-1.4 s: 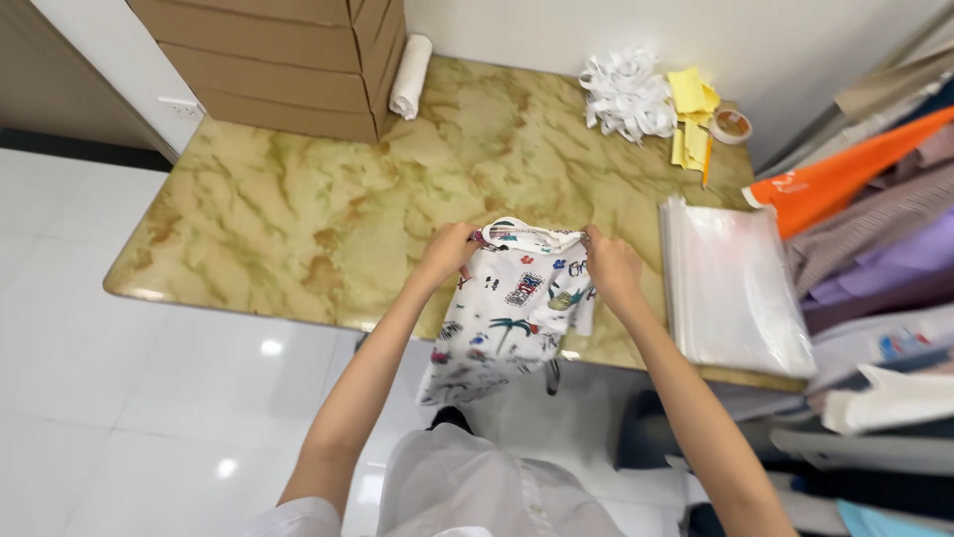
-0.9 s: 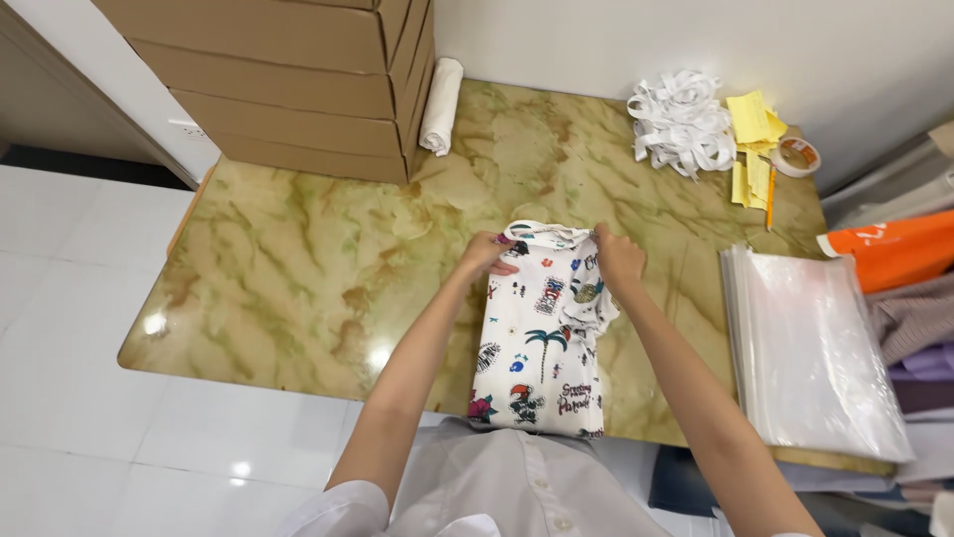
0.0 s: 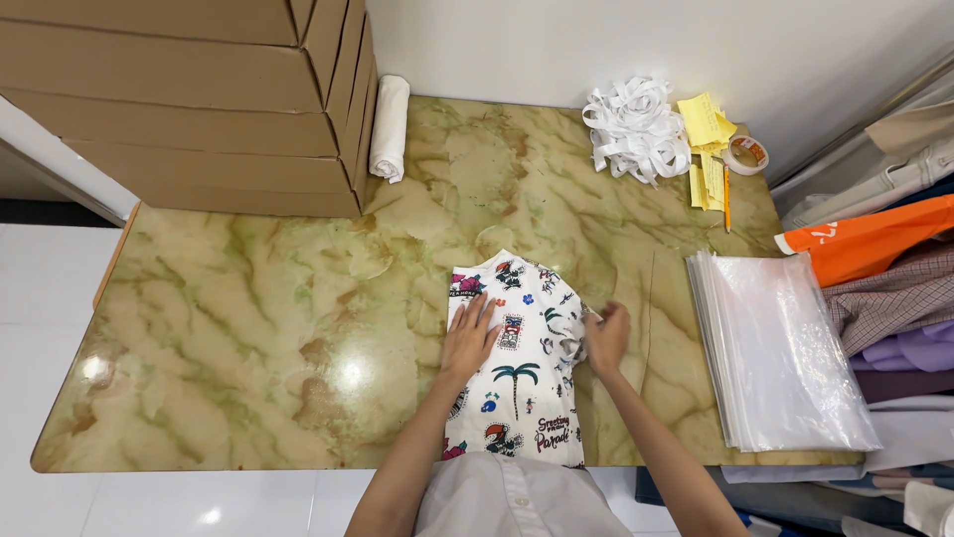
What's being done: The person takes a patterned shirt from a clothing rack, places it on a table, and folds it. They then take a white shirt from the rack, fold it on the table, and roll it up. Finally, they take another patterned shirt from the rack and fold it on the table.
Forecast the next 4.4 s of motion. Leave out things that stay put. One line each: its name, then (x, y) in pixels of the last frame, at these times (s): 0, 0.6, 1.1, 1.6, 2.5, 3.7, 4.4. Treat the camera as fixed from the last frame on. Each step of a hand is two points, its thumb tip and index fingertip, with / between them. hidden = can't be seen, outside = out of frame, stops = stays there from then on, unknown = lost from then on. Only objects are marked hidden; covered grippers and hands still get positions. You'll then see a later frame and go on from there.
left hand: (501, 325)/(496, 299) (492, 313)/(493, 295) (470, 283)/(469, 282) (515, 301)/(505, 299) (518, 309)/(501, 287) (548, 289)/(538, 281) (480, 272)/(466, 263)
right hand: (587, 315)/(607, 301) (529, 294)/(546, 283) (547, 306)/(537, 316) (570, 317)/(570, 317) (528, 317)/(528, 290) (549, 309)/(558, 287) (546, 284)/(561, 271)

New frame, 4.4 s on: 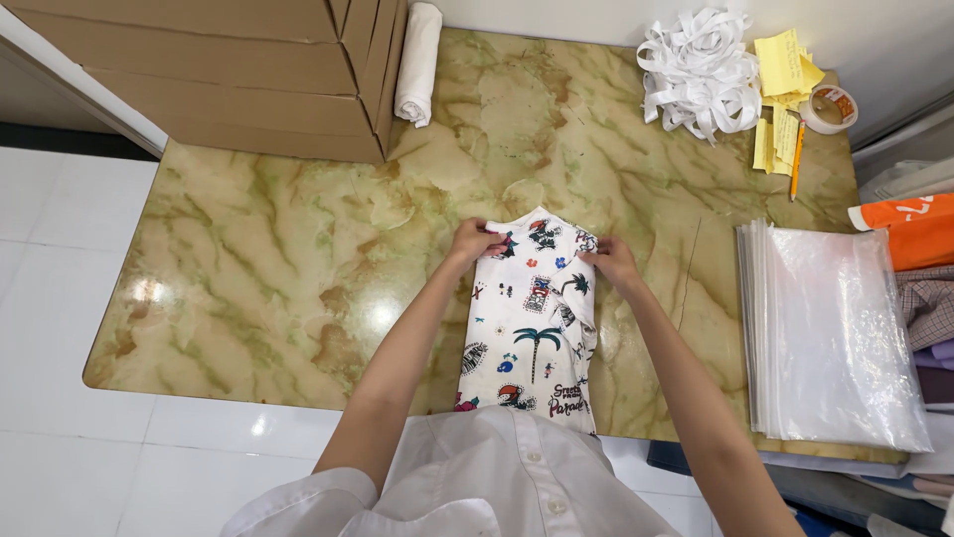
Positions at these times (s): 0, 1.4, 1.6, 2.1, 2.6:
left hand: (505, 237)/(492, 226) (496, 265)/(482, 238) (506, 272)/(503, 244) (495, 257)/(499, 235) (488, 243)/(497, 236)
right hand: (577, 253)/(594, 241) (595, 272)/(600, 252) (581, 281)/(579, 251) (578, 263)/(579, 244) (579, 262)/(581, 246)

